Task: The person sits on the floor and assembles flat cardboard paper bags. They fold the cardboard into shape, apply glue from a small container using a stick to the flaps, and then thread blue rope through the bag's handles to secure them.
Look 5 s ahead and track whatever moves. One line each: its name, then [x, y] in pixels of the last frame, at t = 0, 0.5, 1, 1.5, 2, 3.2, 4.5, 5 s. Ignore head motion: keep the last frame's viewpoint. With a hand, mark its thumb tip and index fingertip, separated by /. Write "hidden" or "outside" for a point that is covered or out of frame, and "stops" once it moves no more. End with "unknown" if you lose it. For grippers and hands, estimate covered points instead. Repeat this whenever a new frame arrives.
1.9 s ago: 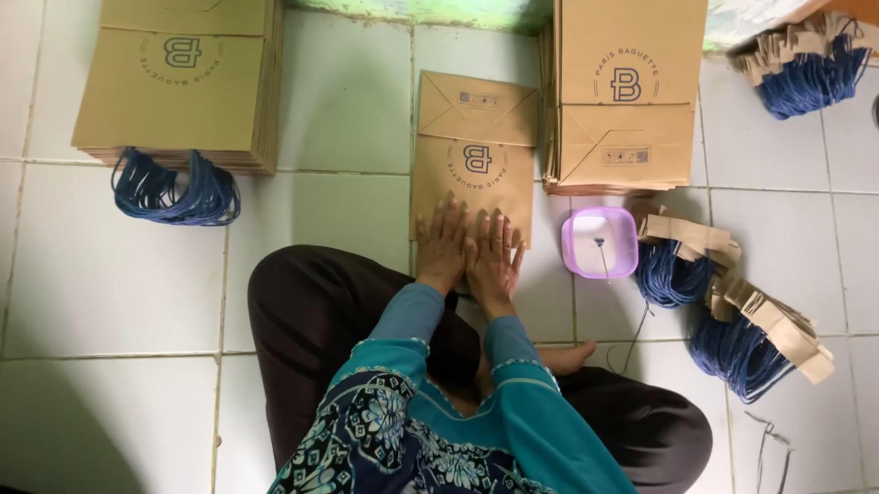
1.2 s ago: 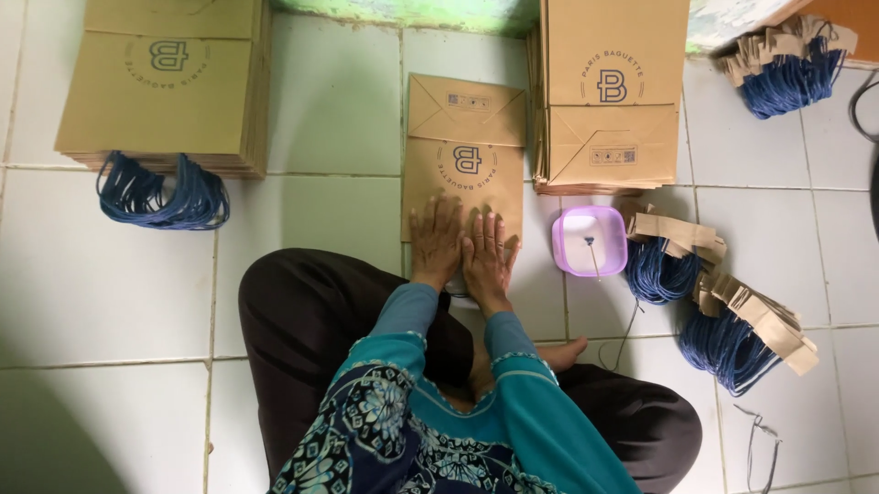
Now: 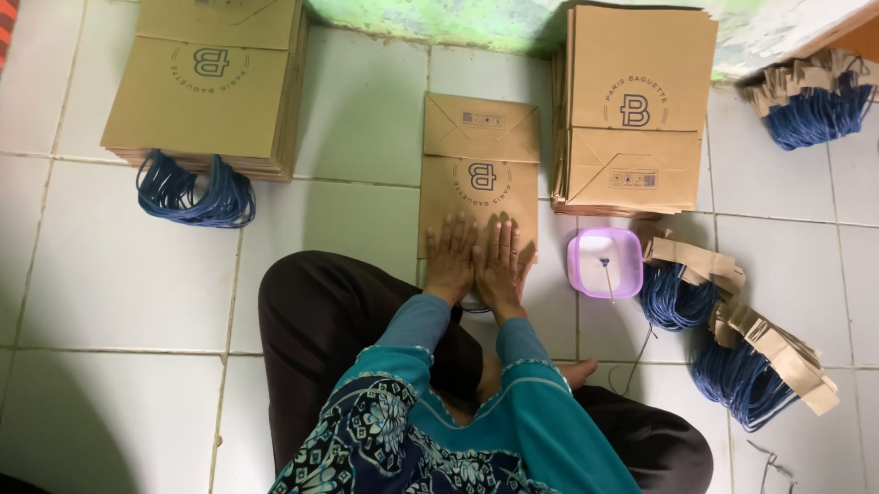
brown paper bag with blue handles: [479, 177] [479, 177] [479, 177] [479, 177] [479, 177] [479, 177] [479, 177] [477, 220]
left hand: [477, 252]/[477, 223] [473, 262]/[472, 252] [474, 176]/[465, 146] [473, 172]/[465, 143] [475, 175]/[466, 145] [446, 148]/[430, 123] [473, 196]/[465, 162] [444, 275]/[417, 251]
right hand: [474, 247]/[497, 223] [481, 261]/[494, 240] [481, 177]/[490, 155] [489, 147]/[500, 136] [491, 150]/[499, 138] [481, 167]/[489, 148] [489, 249]/[503, 224] [529, 255]/[546, 238]

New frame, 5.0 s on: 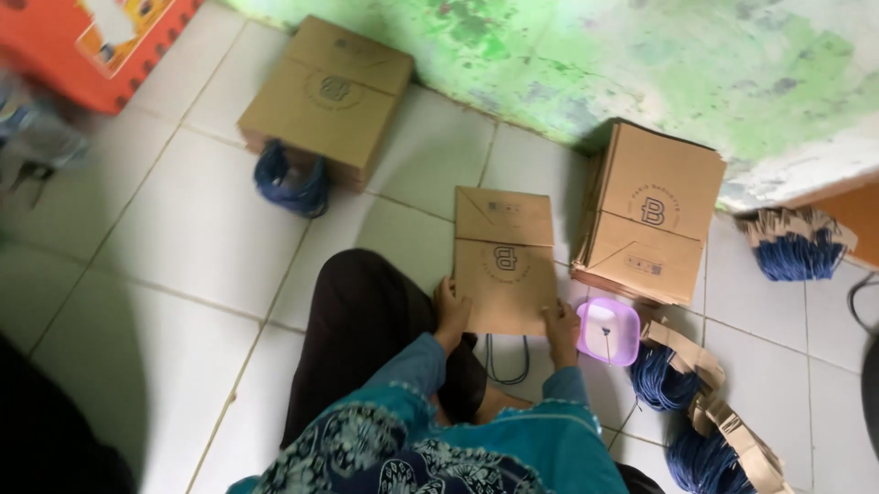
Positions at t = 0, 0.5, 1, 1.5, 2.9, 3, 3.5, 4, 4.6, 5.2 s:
brown paper bag with blue handles: [505, 259] [488, 222] [343, 93] [334, 93] stops
flat brown paper bag: [654, 210] [654, 210] [654, 210] [654, 210] [654, 210] [654, 210] [660, 214] [677, 209] [516, 308] [507, 383]
left hand: [466, 300]/[447, 274] [428, 259]/[424, 220] [272, 116]/[258, 96] [260, 114]/[250, 98] [574, 280]/[567, 267] [603, 264]/[584, 243] [612, 254]/[593, 226] [604, 256]/[583, 218] [553, 312]/[568, 309] [499, 307]/[501, 278]
right hand: [540, 304]/[556, 294] [537, 291]/[546, 268] [379, 164]/[397, 151] [337, 147]/[365, 139] [651, 330]/[651, 324] [670, 317]/[683, 314] [676, 302]/[706, 301] [629, 288]/[626, 280] [617, 343]/[630, 321] [562, 329]/[570, 318]

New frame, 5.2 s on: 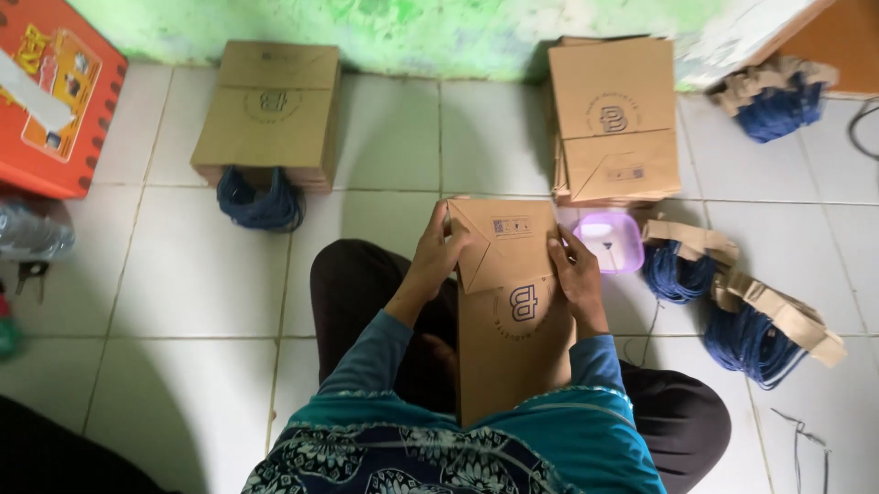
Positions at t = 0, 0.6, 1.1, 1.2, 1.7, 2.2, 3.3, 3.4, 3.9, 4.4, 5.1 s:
flat brown paper bag: [518, 305] [498, 307] [500, 307] [501, 306] [487, 295] [473, 197] [482, 196] [482, 197] [479, 196] [484, 195] [489, 194]
thin glue stick: [611, 257] [611, 257] [611, 257] [611, 257] [611, 257] [611, 257] [602, 257] [596, 262] [593, 265] [615, 251] [477, 229]
left hand: [474, 224]/[470, 200] [434, 229]/[439, 215] [431, 221]/[442, 216] [433, 220]/[444, 216] [411, 216]/[427, 209] [434, 259]/[418, 239] [445, 253]/[439, 232] [446, 252]/[440, 231] [441, 248]/[437, 229] [438, 242]/[434, 230] [441, 239]/[439, 227]
right hand: [555, 238]/[562, 226] [509, 249]/[512, 244] [505, 251]/[503, 247] [506, 251]/[504, 246] [509, 225]/[516, 217] [491, 269]/[503, 244] [619, 268]/[615, 265] [608, 272]/[606, 268] [616, 273]/[614, 276] [634, 267]/[638, 271] [502, 234]/[503, 231]

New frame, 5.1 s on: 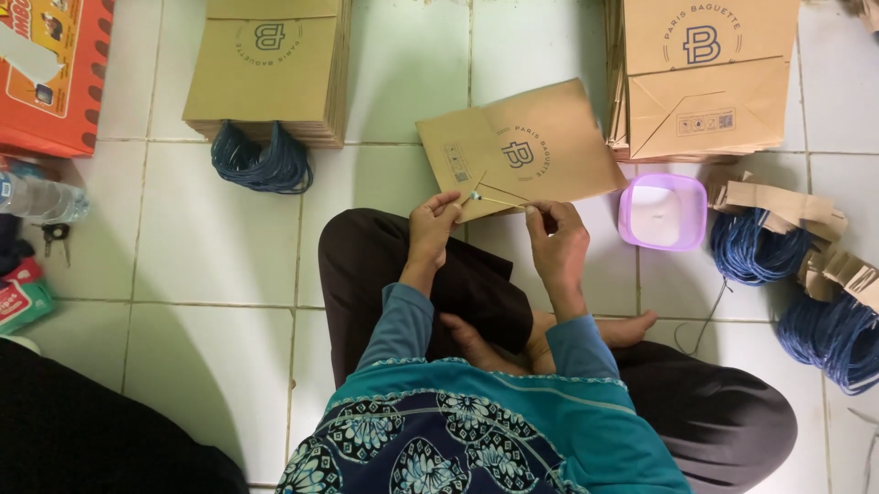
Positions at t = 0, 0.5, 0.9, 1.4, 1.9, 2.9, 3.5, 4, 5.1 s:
thin glue stick: [501, 202] [495, 210] [494, 208] [498, 213] [495, 212] [487, 218] [659, 229] [658, 237] [658, 237]
right hand: [531, 210]/[533, 206] [526, 214]/[527, 215] [526, 211]/[527, 214] [530, 220]/[525, 223] [522, 219]/[522, 224] [504, 222]/[505, 229] [679, 241]/[675, 245] [470, 233]/[465, 206] [471, 239]/[466, 213]

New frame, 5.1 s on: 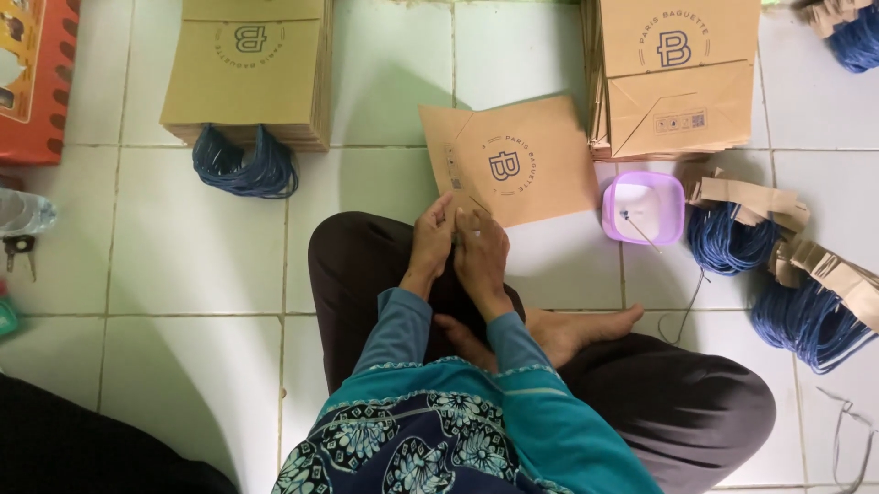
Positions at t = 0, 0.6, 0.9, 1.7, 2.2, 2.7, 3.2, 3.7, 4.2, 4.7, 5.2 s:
flat brown paper bag: [508, 165] [513, 178] [507, 175] [462, 152] [503, 146] [506, 133] [460, 160] [465, 213] [493, 161] stops
left hand: [456, 208]/[447, 191] [445, 220]/[442, 190] [444, 225]/[438, 190] [439, 241]/[381, 190] [413, 226]/[421, 221] [411, 234]/[413, 235] [455, 202]/[421, 182] [403, 212]/[403, 218] [495, 258]/[496, 215] [677, 212]/[703, 196] [701, 200]/[720, 181]
right hand: [462, 238]/[457, 213] [455, 255]/[445, 233] [462, 261]/[449, 249] [485, 222]/[489, 190] [509, 238]/[512, 206] [529, 222]/[544, 187] [500, 227]/[512, 206] [587, 226]/[591, 226] [543, 256]/[554, 229] [733, 282]/[738, 285] [735, 266]/[741, 272]

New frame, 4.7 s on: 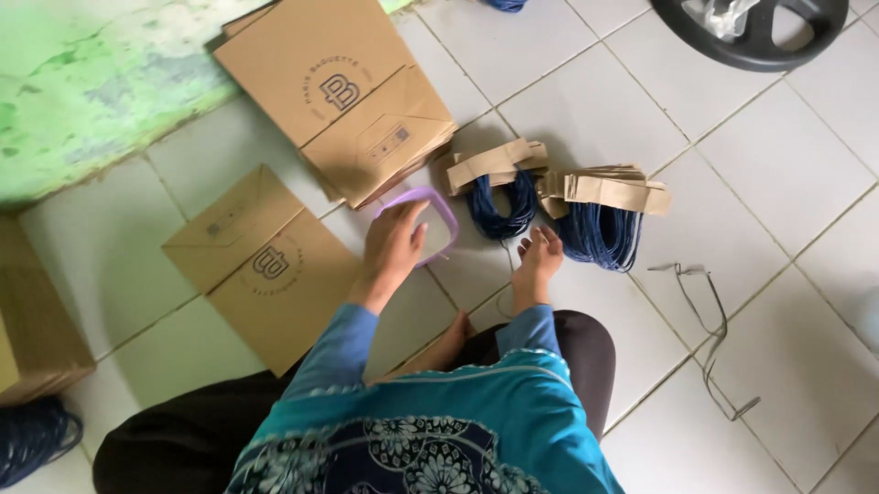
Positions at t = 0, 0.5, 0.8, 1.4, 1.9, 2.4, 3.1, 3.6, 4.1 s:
thin glue stick: [442, 255] [442, 255] [442, 255] [442, 255] [442, 255] [442, 255] [427, 244] [420, 253] [407, 280]
blue rope handle with paper strip: hidden [499, 167] [504, 167] [463, 213] [400, 345] [317, 369] [310, 335] [310, 335] [318, 327]
blue rope handle with paper strip: hidden hidden [513, 169] [481, 214] [414, 365] [396, 349] stops
left hand: [424, 224]/[431, 200] [463, 184]/[466, 160] [467, 184]/[470, 158] [426, 244]/[419, 206] [378, 380]/[360, 341] [313, 382]/[299, 336] [313, 333]/[334, 315] [324, 339]/[335, 315] [323, 340]/[339, 316]
right hand: [535, 230]/[543, 228] [526, 217]/[536, 218] [532, 217]/[535, 220] [515, 226]/[520, 214] [437, 349]/[440, 342] [334, 418]/[330, 411] [445, 251]/[444, 248] [436, 261]/[434, 258] [424, 281]/[417, 271]

